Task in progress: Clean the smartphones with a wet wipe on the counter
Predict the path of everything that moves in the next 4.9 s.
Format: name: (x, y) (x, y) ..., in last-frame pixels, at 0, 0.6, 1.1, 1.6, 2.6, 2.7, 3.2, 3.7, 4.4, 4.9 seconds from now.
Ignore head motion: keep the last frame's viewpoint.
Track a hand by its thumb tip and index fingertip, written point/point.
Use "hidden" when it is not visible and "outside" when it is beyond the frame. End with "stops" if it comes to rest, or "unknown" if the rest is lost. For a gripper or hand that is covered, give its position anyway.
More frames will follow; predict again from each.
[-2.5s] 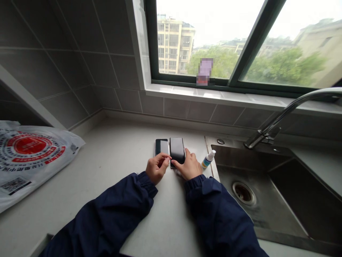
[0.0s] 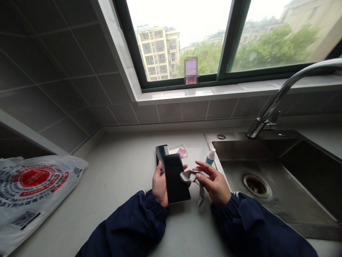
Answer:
white-backed smartphone: (176, 178) (178, 182) (181, 186) (182, 187) (180, 183) (180, 183) (183, 187) (183, 188) (175, 179) (181, 185)
grayish-white wipe cloth: (194, 180) (204, 170) (181, 174) (182, 168) (181, 182) (180, 182) (177, 172) (178, 164) (175, 185) (176, 175)
left hand: (163, 161)/(181, 160) (168, 163)/(186, 166) (171, 165)/(190, 171) (173, 165)/(192, 167) (168, 164)/(194, 173) (167, 164)/(194, 173) (171, 165)/(186, 164) (168, 164)/(184, 160) (160, 163)/(186, 166) (166, 163)/(185, 164)
right hand: (197, 174)/(196, 162) (208, 163)/(207, 156) (184, 191)/(178, 173) (180, 194)/(176, 173) (179, 207)/(171, 193) (181, 202)/(172, 190) (180, 194)/(176, 172) (177, 185)/(173, 166) (176, 202)/(168, 197) (178, 190)/(171, 176)

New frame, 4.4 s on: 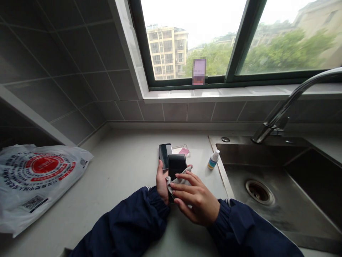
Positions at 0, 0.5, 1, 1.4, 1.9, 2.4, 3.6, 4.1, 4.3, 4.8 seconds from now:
white-backed smartphone: (178, 177) (184, 183) (184, 188) (184, 188) (184, 191) (184, 188) hidden (184, 191) (184, 192) (184, 186)
grayish-white wipe cloth: (177, 183) (180, 173) (185, 163) (186, 162) (184, 163) (184, 170) (178, 171) (185, 162) (184, 164) (183, 171)
left hand: (164, 160)/(190, 165) (170, 161)/(189, 163) (173, 162)/(194, 162) (174, 162)/(194, 162) (176, 162)/(196, 161) (174, 162)/(192, 162) unknown
right hand: (178, 199)/(170, 194) (180, 189)/(175, 174) (183, 182)/(180, 166) (185, 179)/(184, 162) (184, 182)/(182, 163) (181, 189)/(176, 171) (184, 185)/(177, 173) (185, 181)/(183, 163) (183, 185)/(181, 164) (179, 197)/(172, 178)

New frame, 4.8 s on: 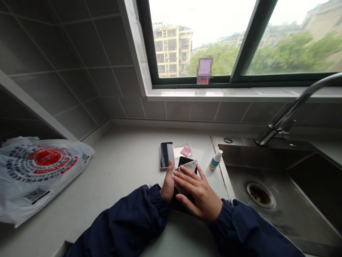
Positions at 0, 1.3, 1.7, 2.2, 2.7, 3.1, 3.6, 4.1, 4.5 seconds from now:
grayish-white wipe cloth: (185, 171) (185, 165) (186, 164) (185, 169) (185, 174) (184, 173) (184, 165) (185, 163) (184, 172)
left hand: (173, 160)/(195, 167) (171, 159)/(193, 160) (175, 162)/(194, 161) (173, 160)/(191, 161) (169, 159)/(190, 166) (169, 159)/(188, 163) (170, 159)/(191, 160) (175, 161)/(194, 160) (170, 160)/(192, 165)
right hand: (179, 196)/(173, 177) (189, 178)/(185, 165) (183, 185)/(182, 164) (179, 193)/(175, 171) (179, 198)/(173, 178) (185, 185)/(178, 181) (187, 179)/(184, 165) (183, 184)/(184, 162) (178, 198)/(173, 175)

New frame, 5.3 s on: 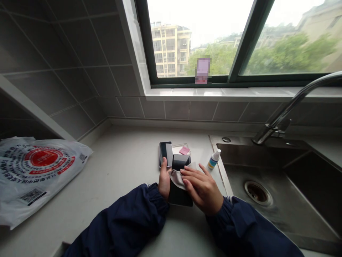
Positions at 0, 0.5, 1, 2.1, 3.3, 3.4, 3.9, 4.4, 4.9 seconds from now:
white-backed smartphone: (181, 180) (183, 186) (183, 183) (184, 181) (185, 182) (185, 182) (183, 175) (177, 167) (184, 169)
grayish-white wipe cloth: (181, 176) (184, 161) (184, 162) (183, 163) (183, 163) (183, 163) (178, 171) (176, 182) (181, 173)
left hand: (167, 157)/(190, 161) (172, 159)/(192, 158) (172, 157)/(193, 158) (172, 156)/(192, 159) (172, 157)/(193, 161) (172, 157)/(192, 160) (167, 156)/(188, 159) (158, 155)/(184, 157) (163, 156)/(184, 156)
right hand: (186, 182)/(180, 178) (185, 179)/(183, 161) (187, 177)/(184, 161) (187, 176)/(183, 162) (187, 176)/(183, 164) (187, 176)/(183, 164) (181, 189)/(176, 170) (181, 195)/(174, 184) (180, 191)/(173, 178)

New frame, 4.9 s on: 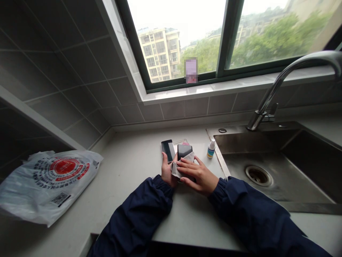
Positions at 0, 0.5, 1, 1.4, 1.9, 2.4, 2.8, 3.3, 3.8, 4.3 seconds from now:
white-backed smartphone: (185, 161) (187, 174) (184, 169) (182, 163) (176, 160) (183, 162) (186, 172) (187, 172) (182, 165) (178, 158)
grayish-white wipe cloth: (182, 164) (187, 152) (186, 151) (180, 159) (176, 173) (181, 166) (188, 152) (188, 157) (177, 171) (174, 172)
left hand: (164, 152)/(184, 150) (173, 153)/(189, 151) (177, 154)/(186, 148) (169, 151)/(183, 147) (161, 150)/(176, 146) (166, 151)/(181, 148) (174, 153)/(189, 149) (173, 153)/(189, 150) unknown
right hand: (183, 179)/(175, 169) (186, 167)/(185, 150) (188, 165)/(187, 149) (186, 169)/(181, 160) (182, 183)/(177, 173) (181, 183)/(176, 165) (186, 167)/(186, 149) (183, 175)/(181, 155) (179, 191)/(171, 173) (181, 180)/(175, 177)

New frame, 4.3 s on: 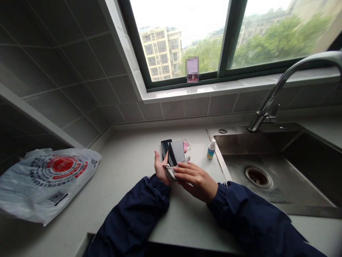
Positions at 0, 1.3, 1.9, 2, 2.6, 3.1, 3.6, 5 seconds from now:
white-backed smartphone: (177, 158) (176, 154) (184, 148) (185, 148) (177, 153) (176, 157) (170, 155) (183, 171)
grayish-white wipe cloth: (174, 172) (181, 157) (191, 171) (191, 172) (187, 177) (186, 179) (186, 179) (186, 150)
left hand: (157, 150)/(177, 147) (172, 151)/(177, 147) (171, 150)/(174, 145) (171, 150)/(173, 144) (162, 148)/(177, 146) (160, 150)/(180, 147) (155, 150)/(175, 147) (179, 153)/(196, 157)
right hand: (181, 180)/(174, 177) (190, 168)/(183, 159) (190, 162)/(190, 160) (191, 160)/(191, 158) (187, 163)/(184, 161) (185, 166)/(181, 166) (184, 167)/(182, 168) (185, 167)/(189, 148)

